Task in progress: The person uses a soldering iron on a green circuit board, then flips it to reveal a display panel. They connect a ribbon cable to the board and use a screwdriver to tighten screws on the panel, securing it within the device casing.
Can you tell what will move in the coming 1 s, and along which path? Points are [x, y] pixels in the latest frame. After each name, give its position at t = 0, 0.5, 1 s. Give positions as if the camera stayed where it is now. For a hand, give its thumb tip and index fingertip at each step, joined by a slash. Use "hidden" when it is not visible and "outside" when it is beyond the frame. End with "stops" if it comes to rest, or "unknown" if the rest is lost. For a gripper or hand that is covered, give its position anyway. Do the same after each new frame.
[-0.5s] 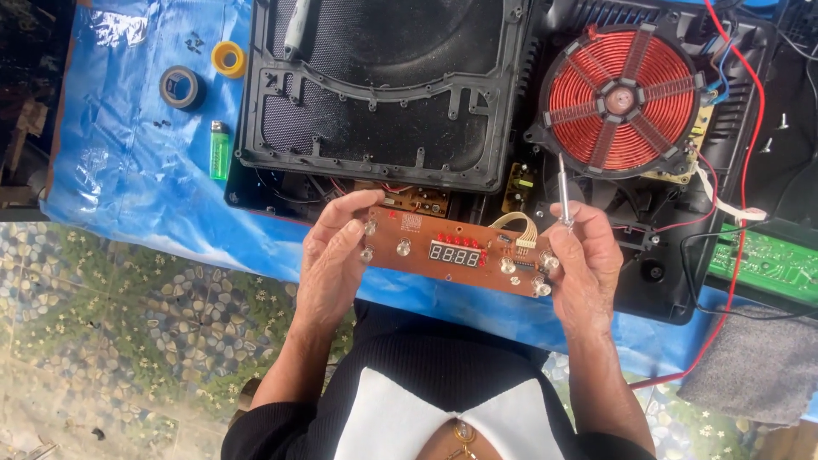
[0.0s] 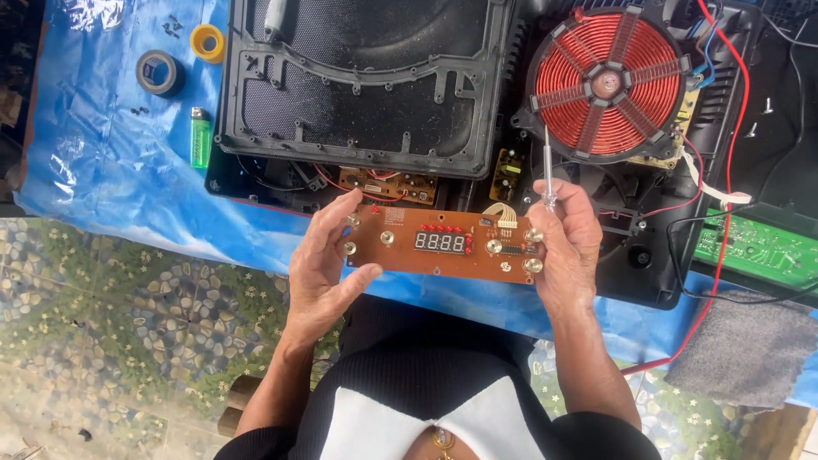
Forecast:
circuit board with digital display: [442, 245] [418, 238] [389, 196]
slim silver screwdriver: [548, 170] [517, 160] [509, 130]
left hand: [385, 269]/[354, 197] [366, 248]/[342, 214] [324, 221]/[314, 195]
right hand: [536, 207]/[539, 186] [517, 199]/[505, 182] [509, 172]/[495, 163]

